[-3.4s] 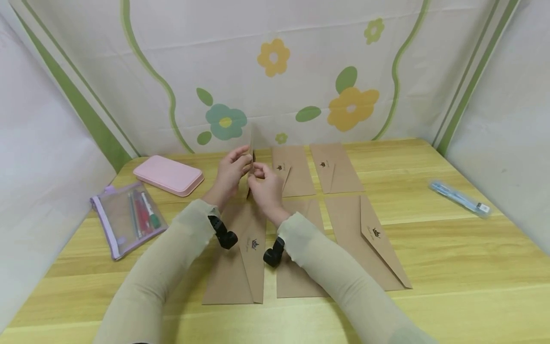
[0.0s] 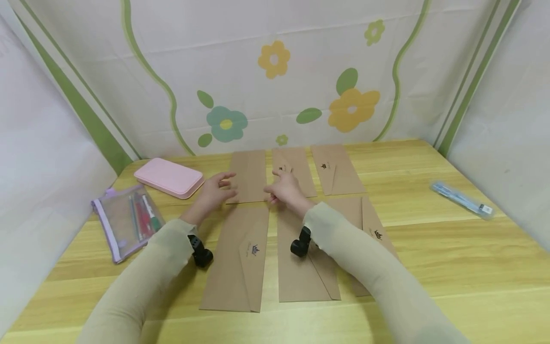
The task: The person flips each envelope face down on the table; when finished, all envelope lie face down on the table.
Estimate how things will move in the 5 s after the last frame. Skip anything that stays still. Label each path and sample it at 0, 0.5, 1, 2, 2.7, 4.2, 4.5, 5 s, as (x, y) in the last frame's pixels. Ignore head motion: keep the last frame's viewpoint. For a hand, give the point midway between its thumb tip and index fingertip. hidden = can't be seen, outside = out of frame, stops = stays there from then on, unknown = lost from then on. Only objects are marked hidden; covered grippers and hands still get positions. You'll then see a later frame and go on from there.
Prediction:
brown paper envelope: (293, 172) (293, 172) (293, 172) (291, 173) (290, 172) (277, 161) stops
left hand: (235, 183) (259, 179) (273, 180) (281, 184) (278, 177) (272, 164) (273, 161) (281, 158)
right hand: (268, 180) (286, 172) (306, 172) (309, 180) (308, 181) (289, 179) (287, 179) (286, 176)

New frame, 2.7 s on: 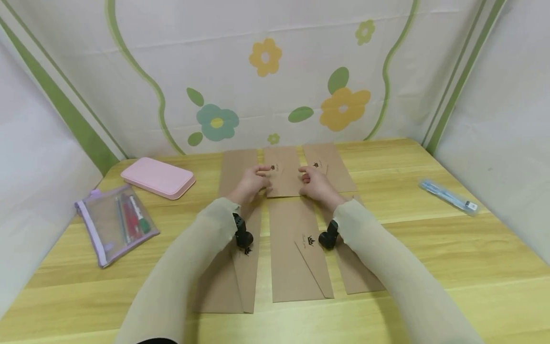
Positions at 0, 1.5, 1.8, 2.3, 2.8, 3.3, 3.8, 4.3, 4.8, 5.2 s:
brown paper envelope: (283, 171) (270, 160) (268, 160) (270, 157) (271, 155) (272, 154) (271, 153) (276, 148) (289, 148) (289, 149)
left hand: (271, 176) (264, 163) (266, 161) (274, 157) (279, 156) (284, 157) (288, 155) (288, 162) (275, 165) (275, 170)
right hand: (300, 180) (282, 179) (280, 178) (279, 176) (277, 172) (279, 174) (287, 173) (298, 168) (304, 168) (303, 172)

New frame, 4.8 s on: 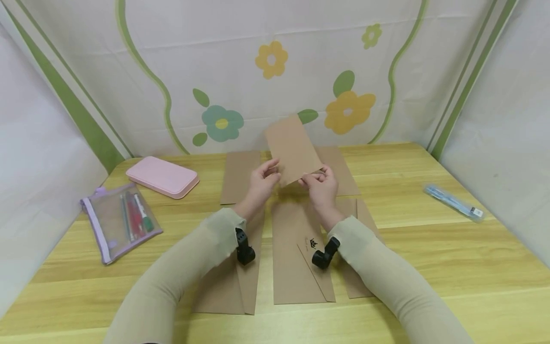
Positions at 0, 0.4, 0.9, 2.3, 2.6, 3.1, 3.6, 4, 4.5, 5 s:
brown paper envelope: (293, 150) (294, 151) (292, 156) (287, 172) stops
left hand: (279, 167) (279, 172) (277, 174) (277, 184) (280, 180) (291, 177) (310, 178) (319, 180) (324, 183) (324, 183)
right hand: (308, 171) (307, 174) (308, 174) (308, 187) (312, 184) (329, 178) (350, 176) (363, 177) stops

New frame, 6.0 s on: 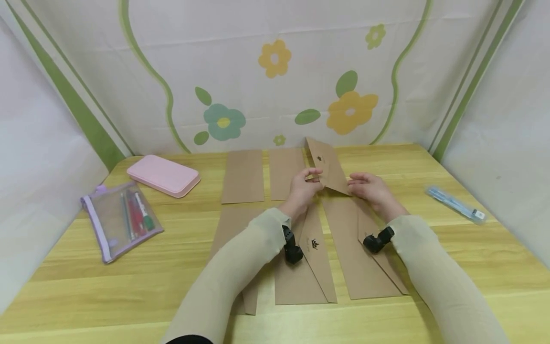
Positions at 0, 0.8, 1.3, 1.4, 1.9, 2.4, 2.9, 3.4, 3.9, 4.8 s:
brown paper envelope: (327, 166) (318, 161) (315, 159) (316, 159) (316, 157) (316, 156) (316, 155) (316, 150) (329, 145) (334, 153)
left hand: (324, 179) (323, 170) (324, 166) (324, 166) (326, 164) (328, 163) (331, 163) (321, 168) (317, 170) (320, 173)
right hand: (351, 181) (336, 184) (330, 183) (329, 184) (325, 177) (323, 174) (332, 171) (341, 167) (353, 170) (357, 169)

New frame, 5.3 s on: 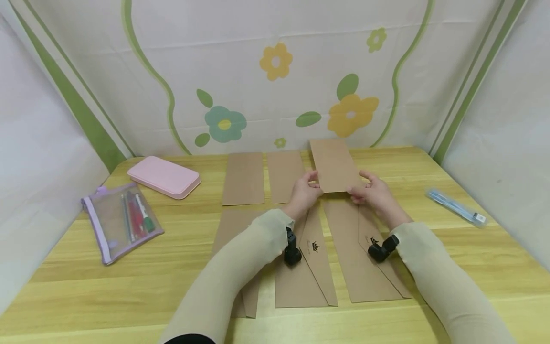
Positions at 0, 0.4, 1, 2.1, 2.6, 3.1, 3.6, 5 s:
left hand: (321, 182) (321, 185) (324, 187) (306, 182) (276, 188) (241, 209) (210, 223) (207, 230)
right hand: (357, 180) (355, 183) (361, 187) (348, 182) (322, 190) (290, 213) (269, 232) (258, 237)

